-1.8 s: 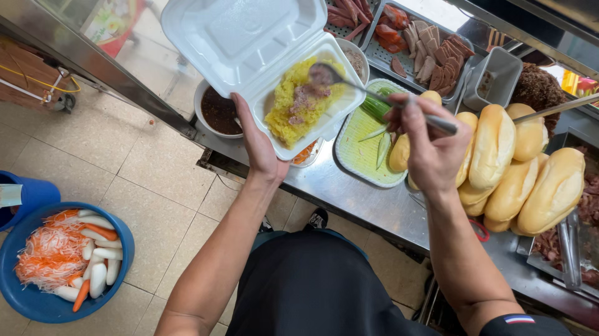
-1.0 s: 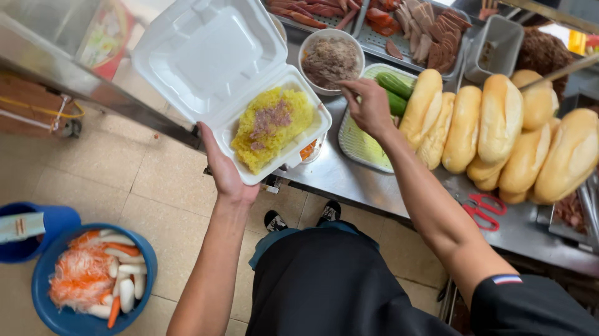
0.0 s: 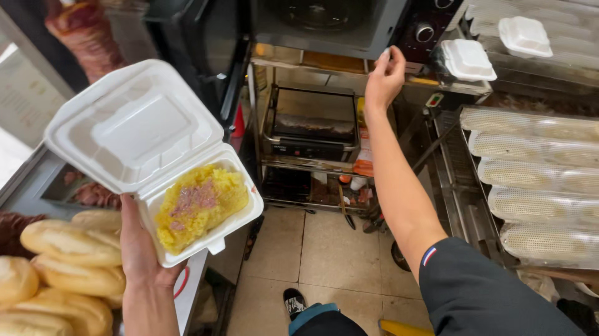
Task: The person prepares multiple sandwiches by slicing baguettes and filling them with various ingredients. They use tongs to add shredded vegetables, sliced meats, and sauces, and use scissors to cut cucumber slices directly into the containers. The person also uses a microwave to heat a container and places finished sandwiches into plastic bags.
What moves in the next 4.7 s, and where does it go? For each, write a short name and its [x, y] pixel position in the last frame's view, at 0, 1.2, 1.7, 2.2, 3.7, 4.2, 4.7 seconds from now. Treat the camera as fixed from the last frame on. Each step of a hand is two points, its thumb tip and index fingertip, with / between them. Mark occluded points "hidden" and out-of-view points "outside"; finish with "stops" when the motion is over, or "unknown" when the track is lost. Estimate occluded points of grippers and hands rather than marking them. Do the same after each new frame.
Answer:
white foam clamshell box of sticky rice: [178, 173] [195, 222] [166, 211] [193, 176] outside outside [79, 323]
black microwave door: [201, 61] [314, 101] [324, 37] [341, 50] hidden hidden hidden
red squeeze bottle: [238, 121] [238, 121] [238, 121] [238, 121] outside [118, 292] [206, 177]
left hand: [126, 192]/[162, 172] [142, 253]/[178, 225] [125, 236]/[149, 214] [158, 197]/[179, 181] outside outside outside/[66, 334]
right hand: [389, 49]/[393, 43] [335, 120]/[348, 98] [344, 57]/[373, 49] [280, 103]/[282, 95] outside outside [191, 177]/[186, 182]

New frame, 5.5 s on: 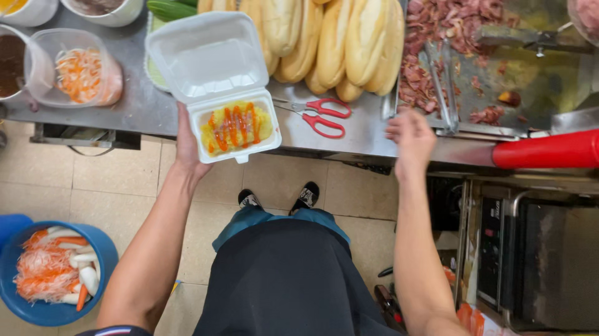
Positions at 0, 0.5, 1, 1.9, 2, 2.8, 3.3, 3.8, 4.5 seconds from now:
white foam clamshell box of sticky rice: [226, 97] [236, 99] [232, 90] [232, 90] [232, 90] [232, 90] [232, 90] [232, 90] [239, 87]
red-handled scissors: [307, 111] [283, 122] [292, 145] [262, 154] [256, 154] [247, 158] [261, 155] [251, 153] [329, 115]
pale cucumber strip: [192, 58] [192, 58] [192, 58] [189, 74] [180, 72] [179, 106] [213, 101] [210, 103] hidden
left hand: [179, 101]/[218, 90] [194, 96]/[215, 109] [180, 54]/[182, 51] [181, 59]/[176, 54] [171, 52]/[168, 49] [162, 110]/[166, 109] [200, 99]/[202, 99] [202, 99]/[200, 97] [201, 82]/[216, 95]
right hand: [405, 115]/[401, 111] [305, 143]/[305, 112] [291, 161]/[303, 145] [259, 178]/[265, 151] [250, 179]/[258, 153] [229, 164]/[227, 164] [237, 159]/[236, 160] [218, 158]/[223, 162] [359, 107]/[365, 95]

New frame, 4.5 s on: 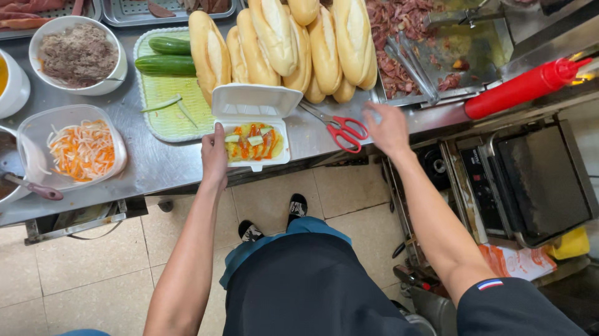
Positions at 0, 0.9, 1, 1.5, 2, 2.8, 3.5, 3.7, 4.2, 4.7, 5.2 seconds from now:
white foam clamshell box of sticky rice: [251, 121] [29, 232] outside outside outside outside outside outside outside outside outside
metal tongs: [414, 67] [132, 121] [68, 136] [60, 136] [40, 118] outside outside [15, 193] [152, 22] outside [58, 23]
bunch of shredded carrot and daikon: hidden hidden hidden hidden [6, 145] outside outside [1, 184] [62, 113] [63, 77] [36, 82]
half-round slice of pork roll: [160, 9] [160, 9] [160, 9] [160, 9] [160, 9] [160, 9] [160, 9] [160, 9] [160, 9] [153, 15] [16, 53]
left hand: [217, 125]/[228, 134] [14, 280]/[49, 235] outside outside outside outside outside outside outside/[28, 113] outside/[26, 75] outside/[5, 69]
right hand: [366, 114]/[368, 102] [169, 127]/[159, 103] [95, 138]/[79, 119] [89, 137]/[76, 121] [82, 114]/[67, 98] outside [50, 184]/[33, 147] [75, 199]/[61, 166] [185, 44]/[185, 16] [179, 8]/outside [105, 34]/[99, 16]

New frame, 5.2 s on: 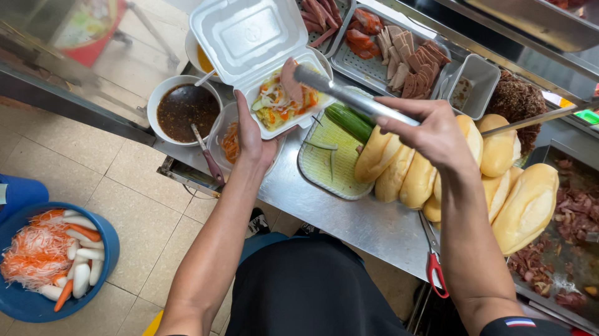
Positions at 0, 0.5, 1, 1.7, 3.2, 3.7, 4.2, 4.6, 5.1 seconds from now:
white foam clamshell box of sticky rice: [269, 67] [229, 60] [207, 63] [288, 118] [415, 244] stops
red-handled scissors: [434, 257] [434, 257] [434, 257] [434, 257] [434, 257] [434, 257] [434, 257] [430, 258] [390, 308]
metal tongs: [356, 100] [343, 14] [322, 28] [363, 76] outside outside outside outside outside
bunch of shredded carrot and daikon: [279, 101] [259, 82] [243, 88] [309, 148] [393, 241] hidden hidden hidden hidden
half-round slice of pork roll: [291, 82] [244, 91] [221, 97] [284, 150] [418, 261] stops
reddish sausage strips: hidden hidden [302, 32] hidden [405, 230] [398, 218] [414, 230] [411, 228] [406, 231]
left hand: [235, 93]/[267, 80] [193, 93]/[224, 77] [172, 98]/[203, 81] [242, 135]/[272, 126] [392, 216]/[391, 211] [400, 204]/[399, 202] [405, 214]/[406, 211] [404, 211]/[404, 209] [396, 211]/[397, 210]
right hand: [377, 122]/[377, 102] [361, 36]/[367, 23] [360, 51]/[353, 33] [398, 105]/[403, 87] [500, 307]/[504, 277] [550, 299]/[551, 282] [540, 286]/[558, 286] [442, 300]/[455, 273] outside/[381, 319]

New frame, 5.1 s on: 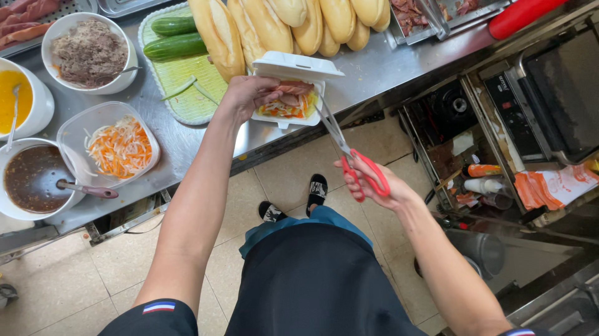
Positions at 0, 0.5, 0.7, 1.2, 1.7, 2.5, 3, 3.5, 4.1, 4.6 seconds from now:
white foam clamshell box of sticky rice: [291, 88] [291, 88] [291, 88] [286, 82] [281, 81] [223, 56] outside outside outside outside
red-handled scissors: [348, 154] [321, 142] [309, 131] [361, 129] [346, 88] [341, 102] [339, 87] stops
metal tongs: [432, 15] [432, 15] [432, 15] [432, 15] [432, 15] [432, 15] outside outside outside outside
bunch of shredded carrot and daikon: hidden hidden hidden hidden [290, 111] [246, 99] [361, 42] [399, 7] outside outside
half-round slice of pork roll: [289, 99] [289, 99] [289, 99] [289, 99] [282, 98] [233, 80] outside outside outside outside
reddish sausage strips: [294, 89] [281, 89] [277, 91] [284, 85] [286, 88] [241, 66] [362, 1] outside outside hidden
left hand: [273, 83]/[275, 82] [268, 76]/[268, 75] [275, 83]/[276, 80] [250, 81]/[243, 89] [251, 99]/[260, 107] [185, 87]/[221, 66] [306, 19]/[334, 5] outside outside outside
right hand: [356, 157]/[338, 166] [326, 142]/[307, 155] [311, 132]/[298, 145] [352, 133]/[349, 132] [331, 90]/[327, 91] [346, 113]/[350, 92] [445, 7]/outside [476, 6]/outside outside outside

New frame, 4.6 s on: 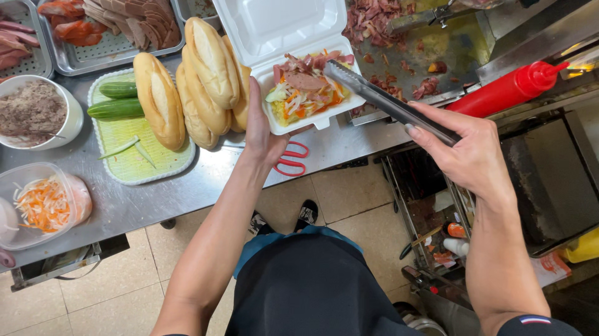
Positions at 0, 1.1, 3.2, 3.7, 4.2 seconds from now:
white foam clamshell box of sticky rice: [295, 51] [286, 53] outside outside outside
metal tongs: [393, 105] [427, 57] hidden hidden outside
half-round slice of pork roll: [304, 81] [298, 79] outside outside outside
bunch of shaved roast meat: [311, 63] [293, 64] outside outside outside
left hand: [250, 81]/[294, 72] [249, 89]/[287, 74] outside outside outside
right hand: [413, 131]/[416, 101] [427, 75]/[427, 59] unknown

